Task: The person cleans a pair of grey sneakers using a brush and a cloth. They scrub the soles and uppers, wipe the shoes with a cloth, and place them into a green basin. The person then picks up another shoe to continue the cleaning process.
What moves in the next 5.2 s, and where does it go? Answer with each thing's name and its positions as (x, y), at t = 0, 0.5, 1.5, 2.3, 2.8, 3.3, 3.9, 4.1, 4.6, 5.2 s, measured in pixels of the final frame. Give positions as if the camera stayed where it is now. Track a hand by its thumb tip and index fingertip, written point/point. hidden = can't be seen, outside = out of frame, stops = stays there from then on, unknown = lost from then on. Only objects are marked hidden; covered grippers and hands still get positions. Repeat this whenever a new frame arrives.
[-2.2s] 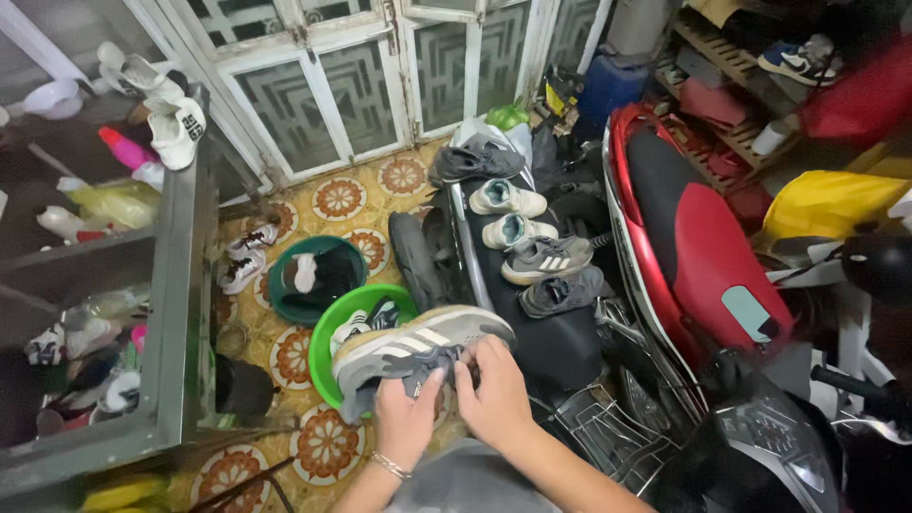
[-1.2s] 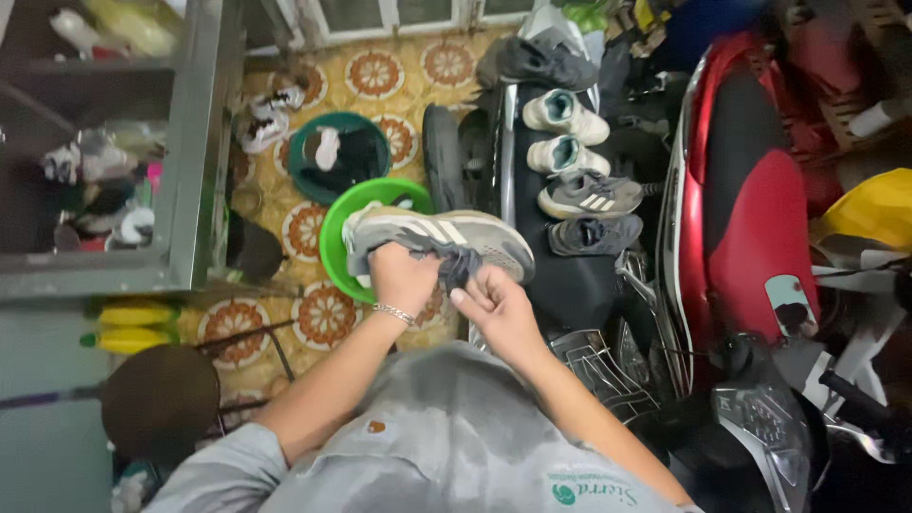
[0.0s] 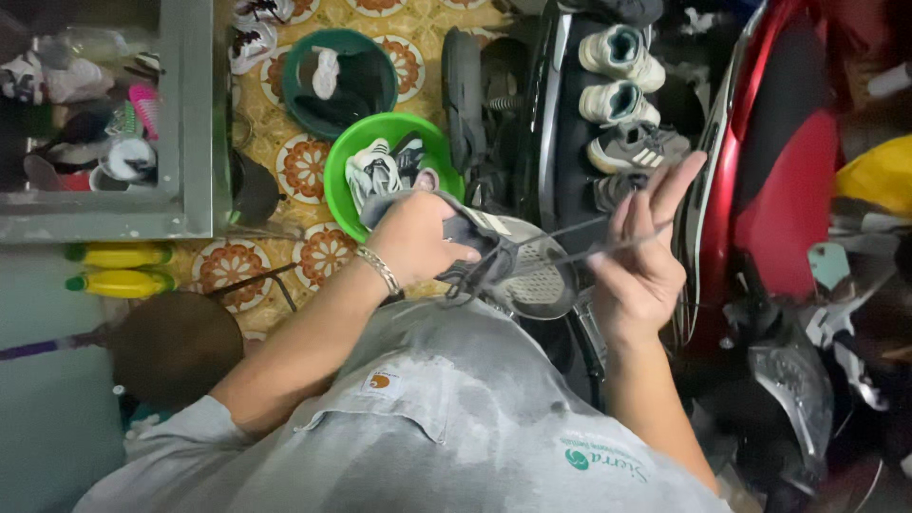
grey sneaker with white stripes: (484, 251) (461, 284) (429, 313) (451, 340) (462, 358) (491, 341) (550, 340) (564, 351) (573, 364) (566, 354)
grey shoelace: (556, 245) (555, 270) (489, 295) (493, 313) (464, 281) (570, 342) (669, 370) (692, 376) (681, 357) (641, 321)
left hand: (470, 254)/(456, 229) (444, 280)/(422, 269) (412, 304)/(401, 283) (452, 338)/(444, 306) (452, 348)/(458, 318) (491, 336)/(486, 316) (554, 347)/(538, 325) (564, 347)/(560, 315) (567, 358)/(561, 341) (575, 342)/(556, 309)
right hand: (583, 250)/(643, 186) (587, 232)/(688, 248) (510, 262)/(528, 284) (467, 246)/(488, 298) (443, 212)/(470, 258) (639, 257)/(622, 296) (790, 340)/(741, 343) (816, 359)/(781, 348) (791, 325)/(769, 350) (624, 297)/(662, 262)

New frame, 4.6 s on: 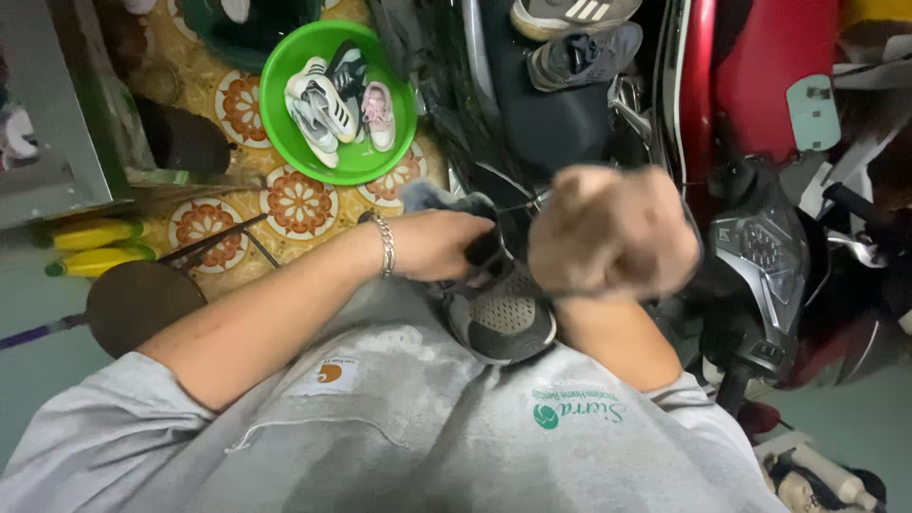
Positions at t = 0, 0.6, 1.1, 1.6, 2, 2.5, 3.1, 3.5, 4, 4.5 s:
grey sneaker with white stripes: (484, 282) (467, 273) (471, 284) (455, 256) (413, 197) (376, 178) (256, 122) (267, 126) (220, 90) (201, 100)
grey shoelace: (534, 264) (534, 226) (500, 245) (474, 209) (423, 210) (389, 192) (481, 180) (267, 149) (223, 122) (194, 118)
left hand: (474, 277)/(472, 260) (466, 260)/(460, 226) (468, 259)/(459, 243) (460, 246)/(441, 236) (417, 215)/(384, 181) (372, 191)/(337, 167) (237, 141)/(242, 138) (256, 153)/(250, 138) (258, 167)/(250, 135) (242, 155)/(220, 109)
right hand: (655, 204)/(634, 240) (511, 200)/(553, 150) (489, 254)/(498, 274) (600, 168)/(635, 193) (448, 233)/(458, 216) (432, 226)/(442, 249) (697, 223)/(682, 212) (403, 235)/(421, 239) (233, 144)/(218, 130) (191, 138)/(199, 134)

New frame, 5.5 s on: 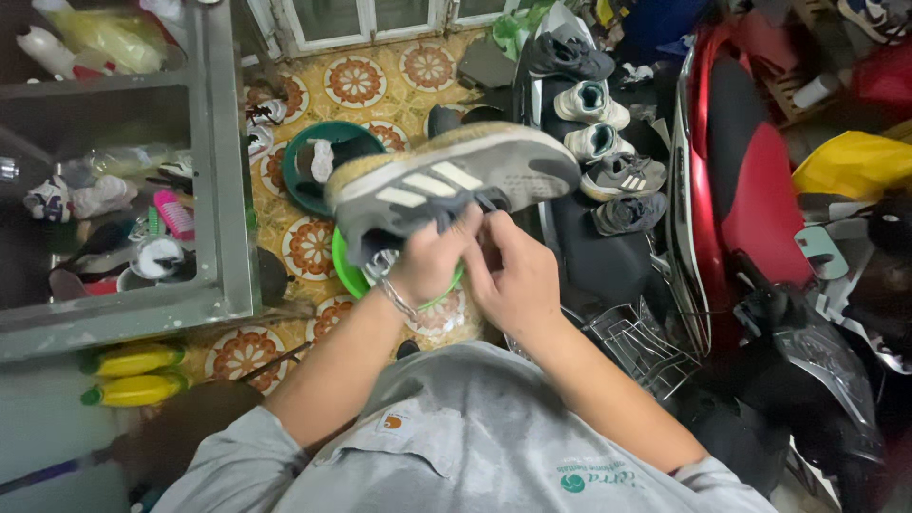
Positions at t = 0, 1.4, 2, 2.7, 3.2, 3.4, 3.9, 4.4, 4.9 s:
grey sneaker with white stripes: (449, 182) (451, 181) (458, 166) (440, 198) (417, 209) (411, 205) (442, 209) (500, 210) (392, 198)
grey shoelace: (484, 207) (484, 215) (506, 225) (552, 261) (579, 287) (552, 278) (559, 300) (532, 252) (507, 227)
left hand: (467, 206)/(483, 234) (470, 167)/(465, 181) (457, 140)/(458, 153) (430, 166)/(428, 188) (394, 179)/(402, 191) (386, 175)/(402, 205) (447, 189)/(429, 196) (504, 208)/(489, 206) (393, 189)/(358, 198)
right hand: (466, 239)/(484, 252) (464, 271)/(488, 276) (513, 339)/(519, 313) (597, 376)/(586, 352) (649, 412)/(640, 386) (597, 393)/(598, 375) (599, 326)/(593, 302) (565, 231)/(577, 200) (559, 223)/(575, 253)

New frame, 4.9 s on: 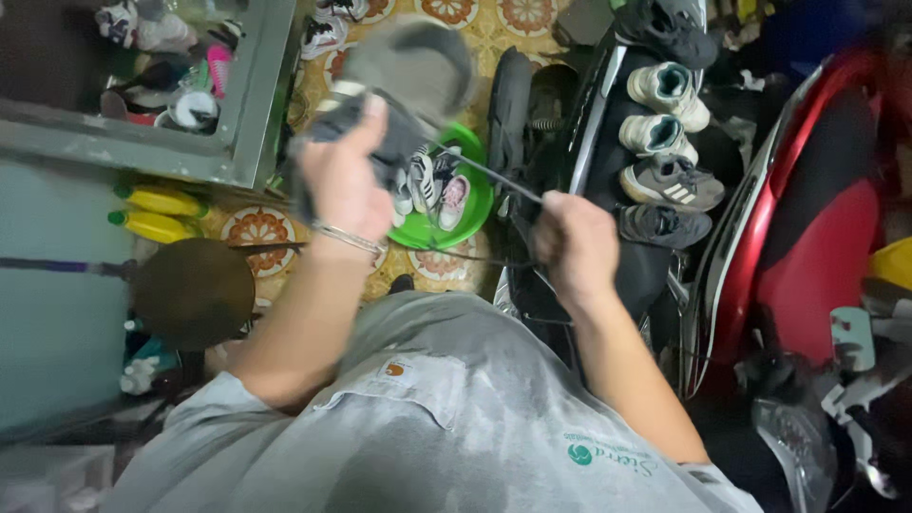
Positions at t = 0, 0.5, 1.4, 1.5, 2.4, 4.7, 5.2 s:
grey sneaker with white stripes: (388, 107) (198, 59) (554, 194) (589, 206) (518, 196) (192, 58) (65, 40)
grey shoelace: (499, 181) (515, 253) (606, 318) (612, 306) hidden hidden hidden
left hand: (387, 95)/(356, 96) (176, 54)/(169, 39) (550, 220)/(544, 188) (592, 238)/(580, 207) (525, 195)/(505, 186) (212, 86)/(202, 76) (101, 48)/(83, 38)
right hand: (554, 196)/(558, 233) (800, 354)/(794, 388) (735, 399)/(736, 416) (669, 335)/(678, 348) (761, 347)/(744, 354) unknown

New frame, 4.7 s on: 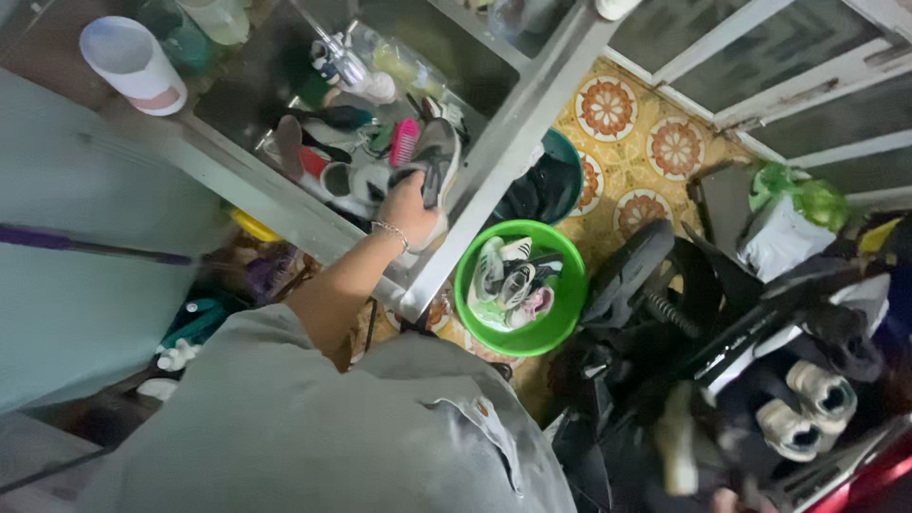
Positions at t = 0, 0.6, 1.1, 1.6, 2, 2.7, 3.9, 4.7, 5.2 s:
grey sneaker with white stripes: (429, 174) (317, 99) (383, 133) (495, 162) (498, 167) stops
grey sneaker with white stripes: hidden (594, 365) (568, 343) (541, 340) (541, 359) (547, 318) (530, 74) (555, 98) (555, 98)
grey shoelace: hidden hidden hidden hidden hidden hidden (620, 440) (549, 334) (477, 294)
left hand: (434, 207)/(425, 184) (345, 118)/(331, 98) (389, 159)/(390, 136) (485, 214)/(504, 187) (486, 225)/(508, 195) (549, 355)/(538, 283) (522, 79)/(523, 66) (574, 305)/(585, 327) (456, 225)/(476, 209)

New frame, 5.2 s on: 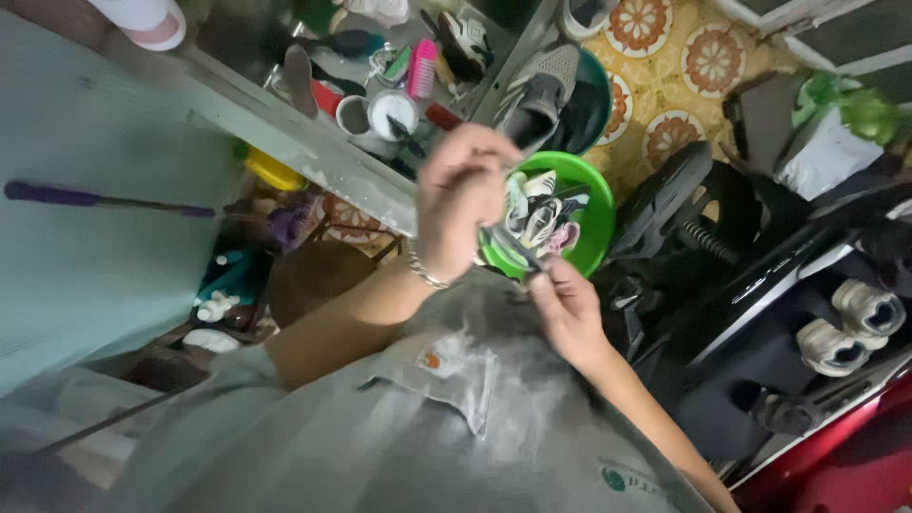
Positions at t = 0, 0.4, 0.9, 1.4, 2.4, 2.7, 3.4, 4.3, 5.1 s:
dark blue-grey sneaker: (781, 412) (781, 412) (781, 412) (781, 412) (781, 412) (781, 412) (781, 412) (797, 436) (833, 388)
left hand: (498, 178)/(519, 160) (531, 221)/(555, 222) (512, 209)/(559, 192) (490, 173)/(543, 161) (388, 79)/(392, 84) (378, 123)/(372, 84) (554, 224)/(554, 221) (658, 329)/(660, 324) (714, 367)/(747, 331)
right hand: (539, 273)/(529, 285) (542, 250)/(539, 263) (532, 236)/(539, 169) (517, 270)/(525, 184) (602, 276)/(610, 249) (597, 334)/(598, 315) (722, 433)/(725, 427) (728, 397)/(732, 414) (847, 432)/(845, 408)

